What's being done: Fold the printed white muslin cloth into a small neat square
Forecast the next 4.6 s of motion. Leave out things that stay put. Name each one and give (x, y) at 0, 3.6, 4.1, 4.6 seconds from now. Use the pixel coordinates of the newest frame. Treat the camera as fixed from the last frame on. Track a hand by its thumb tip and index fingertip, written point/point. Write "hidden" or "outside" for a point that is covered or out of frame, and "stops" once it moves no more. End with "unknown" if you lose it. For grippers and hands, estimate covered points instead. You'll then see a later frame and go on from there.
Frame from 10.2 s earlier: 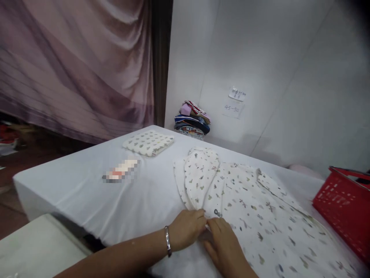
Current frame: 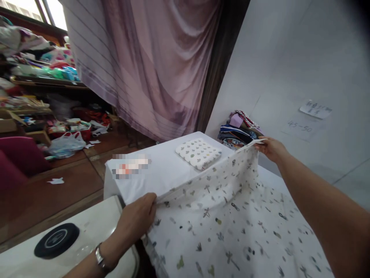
printed white muslin cloth: (231, 220) (230, 220) (236, 227) (240, 217)
right hand: (258, 141)/(259, 138) outside unknown

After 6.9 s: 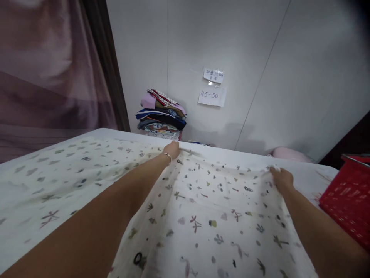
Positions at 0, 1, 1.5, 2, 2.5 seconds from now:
printed white muslin cloth: (176, 212) (133, 231) (105, 245) (122, 237) (131, 227)
left hand: (178, 148)/(178, 147) outside outside outside outside
right hand: (269, 167)/(270, 171) outside outside outside outside

